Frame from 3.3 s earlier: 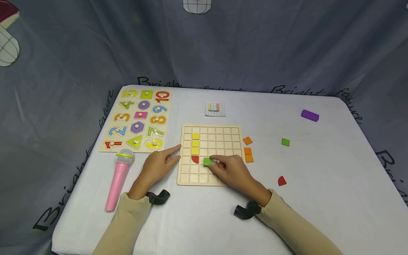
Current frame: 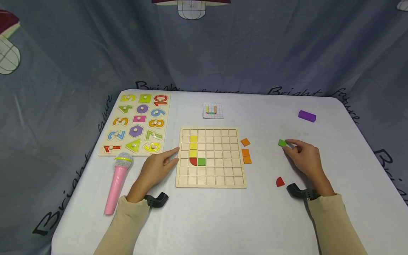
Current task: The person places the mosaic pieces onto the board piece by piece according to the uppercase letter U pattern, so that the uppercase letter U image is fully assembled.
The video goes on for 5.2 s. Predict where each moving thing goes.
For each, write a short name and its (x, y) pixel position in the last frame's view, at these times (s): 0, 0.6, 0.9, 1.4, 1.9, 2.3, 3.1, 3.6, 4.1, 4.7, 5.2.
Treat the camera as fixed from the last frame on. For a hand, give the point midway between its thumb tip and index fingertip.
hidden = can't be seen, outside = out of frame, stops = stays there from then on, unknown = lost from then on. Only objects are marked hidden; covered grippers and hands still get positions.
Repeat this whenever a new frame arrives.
green square tile: (282, 143) (281, 145) (279, 143) (259, 148) (234, 154) (216, 161) (211, 162) stops
red quarter-circle tile: (280, 182) (280, 182) (280, 182) (280, 182) (280, 182) (280, 182) (280, 182) (280, 182) (280, 182) (284, 180) (287, 178)
right hand: (290, 145) (290, 147) (286, 147) (267, 151) (241, 158) (222, 163) (216, 163) (216, 163) (230, 168) (272, 175) (295, 182)

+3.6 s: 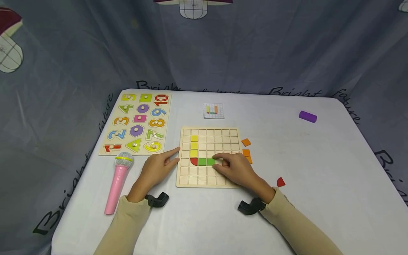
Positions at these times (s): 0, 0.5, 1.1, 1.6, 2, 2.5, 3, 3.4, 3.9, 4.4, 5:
red quarter-circle tile: (280, 182) (280, 182) (285, 180) (288, 178) (285, 174) (285, 172) (276, 170) (262, 167) (240, 165) (224, 162) (220, 161)
right hand: (217, 163) (231, 169) (272, 176) (296, 182) (292, 179) (287, 175) (279, 174) (264, 169) (240, 169) (225, 165) (221, 163)

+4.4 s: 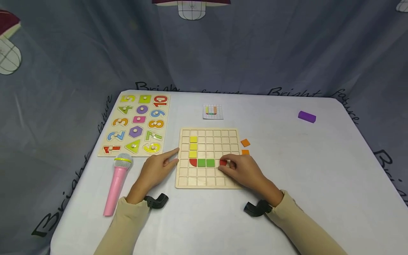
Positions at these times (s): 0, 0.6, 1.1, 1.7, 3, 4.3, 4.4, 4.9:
orange square tile: hidden hidden hidden hidden (247, 161) (242, 159) (241, 158) (229, 155)
right hand: (224, 166) (220, 164) (227, 162) (246, 155) (255, 163) (251, 161) (249, 160) (237, 158)

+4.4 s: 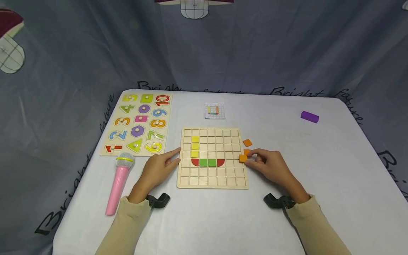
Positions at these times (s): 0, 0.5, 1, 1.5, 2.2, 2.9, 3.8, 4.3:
orange square tile: (243, 158) (231, 155) (222, 154) stops
right hand: (251, 161) (239, 158) (229, 156) (228, 156) (239, 153) (257, 152) (255, 153) (249, 149)

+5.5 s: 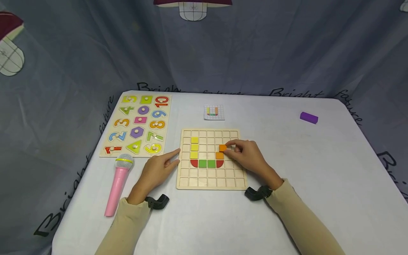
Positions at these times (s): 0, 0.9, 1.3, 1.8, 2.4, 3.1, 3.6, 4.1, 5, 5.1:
orange square tile: (246, 143) (246, 143) (246, 143) (246, 143) (246, 143) (246, 143) (247, 144) (246, 141) (230, 133) (227, 135)
right hand: (230, 150) (226, 148) (226, 148) (236, 142) (250, 143) (252, 144) (252, 145) (251, 142) (234, 136) (232, 137)

